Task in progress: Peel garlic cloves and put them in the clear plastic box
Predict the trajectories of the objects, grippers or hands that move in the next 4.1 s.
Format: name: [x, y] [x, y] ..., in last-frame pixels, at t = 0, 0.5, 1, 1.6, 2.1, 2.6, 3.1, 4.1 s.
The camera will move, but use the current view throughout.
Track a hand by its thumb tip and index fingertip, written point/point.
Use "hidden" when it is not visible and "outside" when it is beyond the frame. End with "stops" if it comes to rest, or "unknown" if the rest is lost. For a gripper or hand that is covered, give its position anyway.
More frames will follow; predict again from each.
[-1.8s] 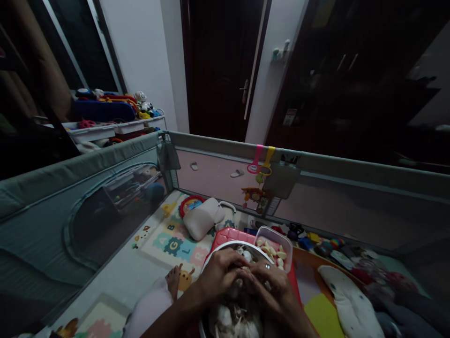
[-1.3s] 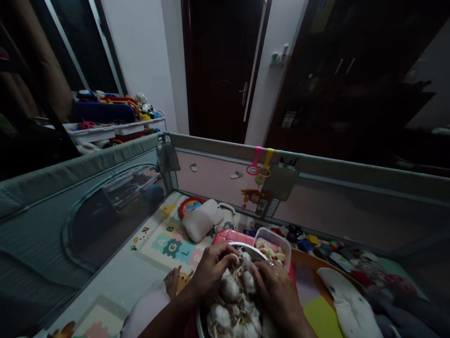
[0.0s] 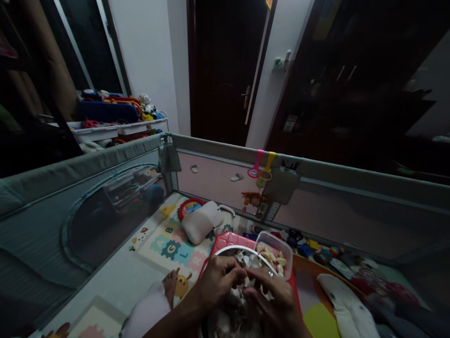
garlic clove: [245, 274] [251, 273] [253, 275] [253, 277] [252, 278] [251, 280] [255, 277] [250, 278]
left hand: [242, 269]/[245, 283] [249, 276]/[253, 275] [251, 278]/[255, 277] [251, 281]/[255, 283] [251, 279]/[255, 287] [249, 277]/[251, 288] [253, 277]/[256, 284] [245, 272]/[247, 284]
right hand: [247, 287]/[242, 273] [257, 279]/[248, 269] [258, 282]/[248, 271] [258, 283]/[248, 274] [257, 285]/[247, 276] [254, 287]/[246, 278] [257, 283]/[251, 272] [253, 286]/[244, 278]

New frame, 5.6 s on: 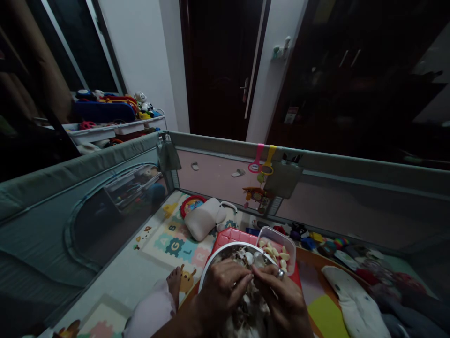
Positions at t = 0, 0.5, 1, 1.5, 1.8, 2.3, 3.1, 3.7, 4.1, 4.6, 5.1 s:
garlic clove: [252, 271] [250, 271] [263, 260] [256, 265] [255, 273] [250, 274] [254, 275] [252, 273] [251, 272] [257, 270] [257, 276]
left hand: [252, 275]/[255, 283] [245, 268]/[251, 278] [242, 270]/[247, 277] [246, 276]/[253, 278] [253, 278]/[257, 283] [249, 279]/[251, 291] [246, 277]/[253, 288] [249, 273]/[252, 285] [247, 275]/[252, 284] [244, 272]/[251, 283] [250, 274]/[256, 274]
right hand: [258, 283]/[251, 272] [255, 285]/[248, 273] [268, 267]/[264, 259] [264, 274]/[261, 264] [260, 279]/[254, 271] [259, 284]/[252, 278] [261, 282]/[254, 279] [261, 282]/[251, 274] [262, 287]/[250, 276] [262, 280]/[257, 270] [257, 281]/[253, 271]

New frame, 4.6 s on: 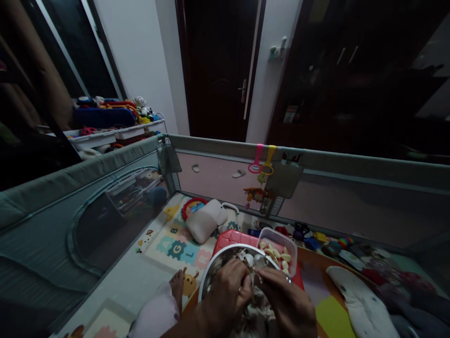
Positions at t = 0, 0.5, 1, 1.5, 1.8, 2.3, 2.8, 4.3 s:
garlic clove: [257, 273] [256, 279] [254, 286] [269, 268] [269, 268] [259, 281] [257, 289] [258, 287]
left hand: [243, 276]/[251, 286] [248, 277]/[255, 277] [250, 282]/[257, 286] [251, 293]/[266, 297] [248, 286]/[266, 281] [253, 281]/[260, 277] [249, 280]/[258, 285] [252, 287]/[271, 272]
right hand: [262, 283]/[256, 273] [257, 284]/[253, 274] [255, 293]/[255, 291] [270, 267]/[265, 260] [269, 266]/[268, 261] [261, 285]/[259, 272] [257, 297]/[261, 287] [257, 291]/[260, 292]

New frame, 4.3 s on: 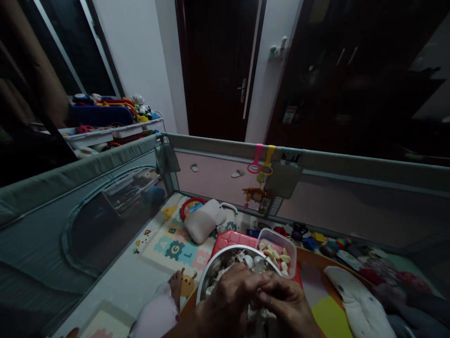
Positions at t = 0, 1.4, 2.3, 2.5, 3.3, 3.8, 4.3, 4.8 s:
garlic clove: [258, 291] [257, 290] [267, 279] [271, 272] [255, 286] [257, 289] stops
left hand: [253, 291]/[272, 275] [254, 285]/[255, 274] [258, 298]/[267, 286] [257, 295]/[267, 284] [252, 282]/[258, 278] [251, 285]/[256, 276] [246, 280]/[255, 274] [252, 286]/[264, 277]
right hand: [257, 295]/[261, 296] [256, 300]/[257, 287] [266, 287]/[267, 278] [271, 272]/[267, 263] [258, 285]/[253, 280] [260, 289]/[256, 287] stops

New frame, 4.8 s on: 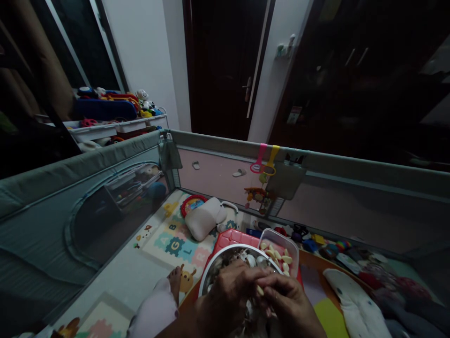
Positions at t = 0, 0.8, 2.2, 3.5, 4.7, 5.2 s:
garlic clove: [259, 290] [259, 295] [270, 270] [263, 280] [258, 276] [268, 274]
left hand: [256, 286]/[270, 277] [257, 285]/[258, 299] [260, 283]/[262, 275] [254, 284]/[261, 277] [250, 271]/[257, 273] [254, 274]/[255, 281]
right hand: [262, 289]/[259, 286] [264, 296]/[261, 287] [274, 273]/[266, 264] [261, 284]/[262, 285] [260, 290]/[259, 272] [270, 278]/[267, 271]

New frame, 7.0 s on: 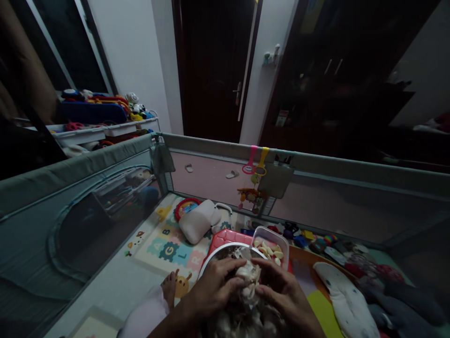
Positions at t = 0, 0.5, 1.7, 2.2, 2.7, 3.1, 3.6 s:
white garlic bulb: [248, 277] [250, 276] [252, 273] [255, 275] [254, 283] [256, 279] [258, 276]
left hand: [239, 280]/[251, 262] [241, 281]/[254, 266] [249, 275]/[251, 282] [254, 258]/[258, 276] [240, 254]/[245, 269] [249, 284]/[249, 278] [255, 284]/[265, 264]

